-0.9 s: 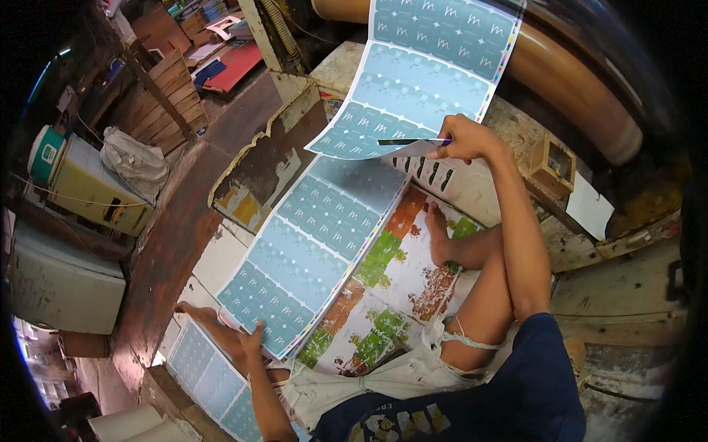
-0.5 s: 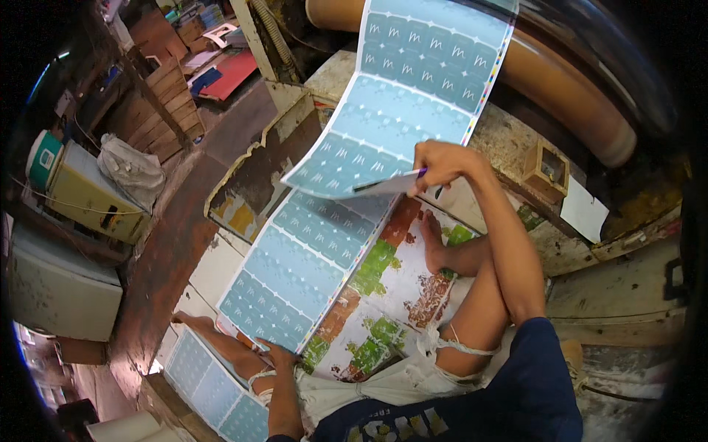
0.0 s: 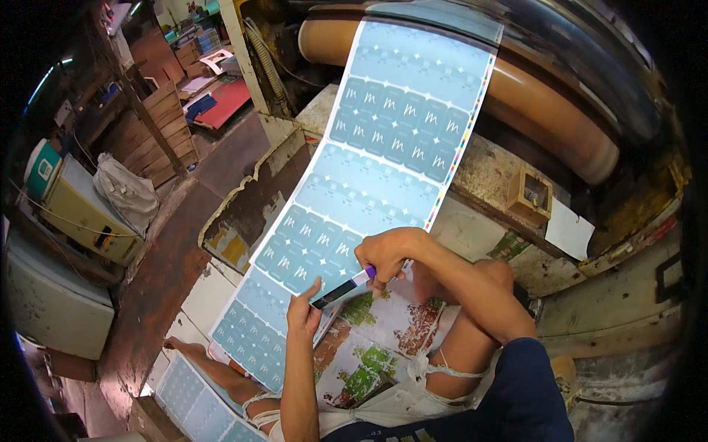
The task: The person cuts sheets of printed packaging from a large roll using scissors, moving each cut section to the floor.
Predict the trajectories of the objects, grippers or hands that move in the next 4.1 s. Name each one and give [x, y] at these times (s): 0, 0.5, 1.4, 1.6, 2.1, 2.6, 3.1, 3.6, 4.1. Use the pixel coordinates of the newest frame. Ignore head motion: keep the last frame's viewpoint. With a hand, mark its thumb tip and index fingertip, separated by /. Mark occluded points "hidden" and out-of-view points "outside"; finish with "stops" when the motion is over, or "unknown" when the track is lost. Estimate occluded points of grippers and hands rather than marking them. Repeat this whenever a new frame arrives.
purple-handled knife: [348, 286] [471, 116] [484, 119] [492, 110] [450, 112] [405, 153] [393, 168] [370, 210] [348, 278]
teal printed packaging sheet: [387, 168] [365, 200] [331, 264] [321, 277] [302, 283] [284, 307] [299, 281] [296, 285] [260, 322]
teal printed packaging sheet: hidden [433, 37] [412, 61] [410, 66] [408, 58] [391, 98] [398, 112] [392, 130] [394, 147]
left hand: [307, 281]/[310, 274] [285, 327]/[273, 316] [246, 373]/[239, 361] [241, 380]/[233, 368] [233, 398]/[221, 393] [230, 383]/[220, 377] [260, 350]/[221, 352] [301, 362]/[254, 357] [305, 283]/[325, 276]
right hand: [380, 293]/[386, 278] [468, 122]/[465, 113] [471, 136]/[477, 128] [482, 126]/[489, 100] [470, 129]/[453, 108] [425, 170]/[416, 163] [404, 186]/[420, 185] [389, 224]/[405, 210] [384, 285]/[389, 271]

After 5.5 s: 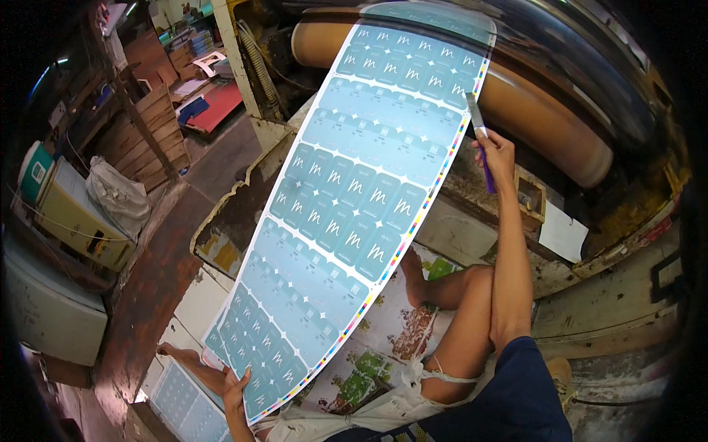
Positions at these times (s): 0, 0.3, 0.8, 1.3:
purple-handled knife: [480, 138] [466, 151] [446, 149] [407, 156]
teal printed packaging sheet: [335, 249] [321, 270] [302, 302] [273, 318]
teal printed packaging sheet: [415, 55] [408, 69] [412, 84] [392, 99]
left hand: [250, 372]/[242, 358] [245, 384]/[241, 372] [236, 412]/[222, 397] [212, 411]/[203, 403]
right hand: [479, 131]/[476, 130] [462, 147]/[459, 146] [468, 163]/[450, 139] [429, 172]/[422, 163]

